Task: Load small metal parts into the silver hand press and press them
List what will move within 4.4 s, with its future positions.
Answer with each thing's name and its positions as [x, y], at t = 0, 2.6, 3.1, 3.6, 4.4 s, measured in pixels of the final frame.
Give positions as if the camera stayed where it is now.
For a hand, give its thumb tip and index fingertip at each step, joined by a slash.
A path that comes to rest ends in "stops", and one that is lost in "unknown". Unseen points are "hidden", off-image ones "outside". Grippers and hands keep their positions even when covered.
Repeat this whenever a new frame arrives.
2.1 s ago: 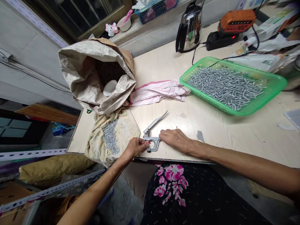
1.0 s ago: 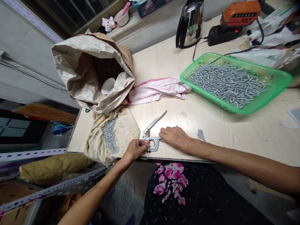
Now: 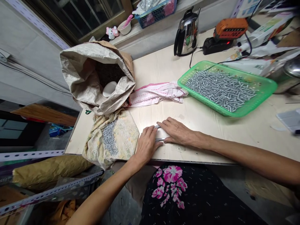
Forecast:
silver hand press pliers: [157, 137] [146, 143] [149, 142] stops
small metal part: hidden hidden [132, 144] [145, 147] [146, 149]
left hand: [160, 141]/[158, 131] [112, 136]/[114, 138] [131, 143]/[132, 145] [145, 147]/[144, 150] [146, 148]/[144, 152]
right hand: [163, 140]/[158, 126] [176, 119]/[172, 113] [159, 143]/[161, 145] [161, 142]/[161, 146] [168, 146]/[160, 122]

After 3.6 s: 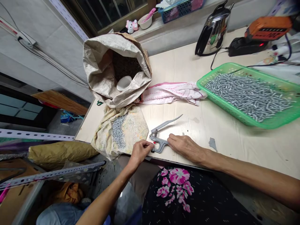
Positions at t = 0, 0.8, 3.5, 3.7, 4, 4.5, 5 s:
left hand: [154, 145]/[152, 147] [154, 146]/[152, 150] [121, 125]/[121, 126] [119, 125]/[121, 126] [124, 128]/[127, 127] [148, 143]/[149, 142] [150, 144]/[152, 145]
right hand: [171, 142]/[171, 146] [178, 148]/[172, 122] unknown

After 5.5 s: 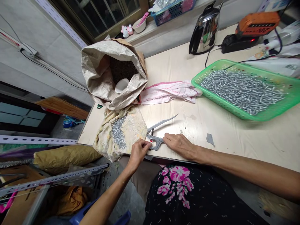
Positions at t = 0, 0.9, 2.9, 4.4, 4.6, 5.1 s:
silver hand press pliers: [156, 139] [156, 139] [159, 140] [160, 135] [164, 133] [161, 136]
small metal part: hidden hidden hidden hidden [152, 135] [156, 140]
left hand: [150, 144]/[150, 147] [151, 144]/[150, 148] [181, 150]/[186, 148] unknown
right hand: [169, 140]/[168, 144] [170, 141]/[164, 125] [154, 134]/[155, 138] [173, 140]/[176, 138] [177, 136]/[176, 140] [177, 138]/[176, 143]

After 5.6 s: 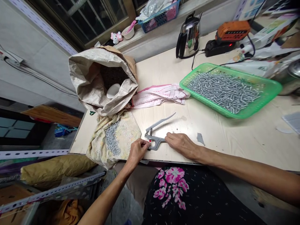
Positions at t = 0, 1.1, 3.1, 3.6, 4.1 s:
left hand: [149, 143]/[149, 146] [158, 142]/[157, 135] [150, 146]/[153, 142] [114, 139]/[116, 141] [134, 142]/[135, 143]
right hand: [170, 138]/[169, 144] [169, 140]/[166, 128] [149, 120]/[147, 120] [183, 122]/[181, 118] [165, 142]/[166, 142]

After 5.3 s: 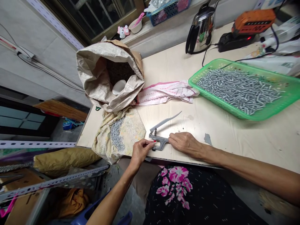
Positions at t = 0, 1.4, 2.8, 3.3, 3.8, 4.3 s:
silver hand press pliers: [160, 139] [161, 139] [171, 134] [171, 131] [170, 131] [160, 133]
left hand: [154, 143]/[154, 144] [157, 144]/[152, 149] [174, 141]/[174, 132] [174, 137]/[174, 131] [173, 133]/[171, 133] [176, 143]/[178, 133]
right hand: [174, 138]/[173, 143] [170, 144]/[168, 130] [178, 140]/[176, 135] [177, 136]/[175, 132] [174, 131]/[176, 134] [175, 125]/[174, 123]

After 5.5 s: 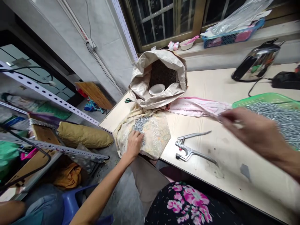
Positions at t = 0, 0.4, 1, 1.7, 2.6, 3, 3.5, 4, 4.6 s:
silver hand press pliers: [186, 148] [186, 148] [187, 149] [186, 149] [187, 148] [197, 146] [199, 146] [196, 141] [186, 145]
left hand: [143, 137]/[145, 137] [143, 133]/[144, 136] [179, 150]/[177, 153] [182, 153]/[175, 156] [181, 152]/[177, 152] [197, 155]/[204, 143] [201, 149]/[202, 148] [202, 150]/[206, 143] [215, 174]/[215, 158]

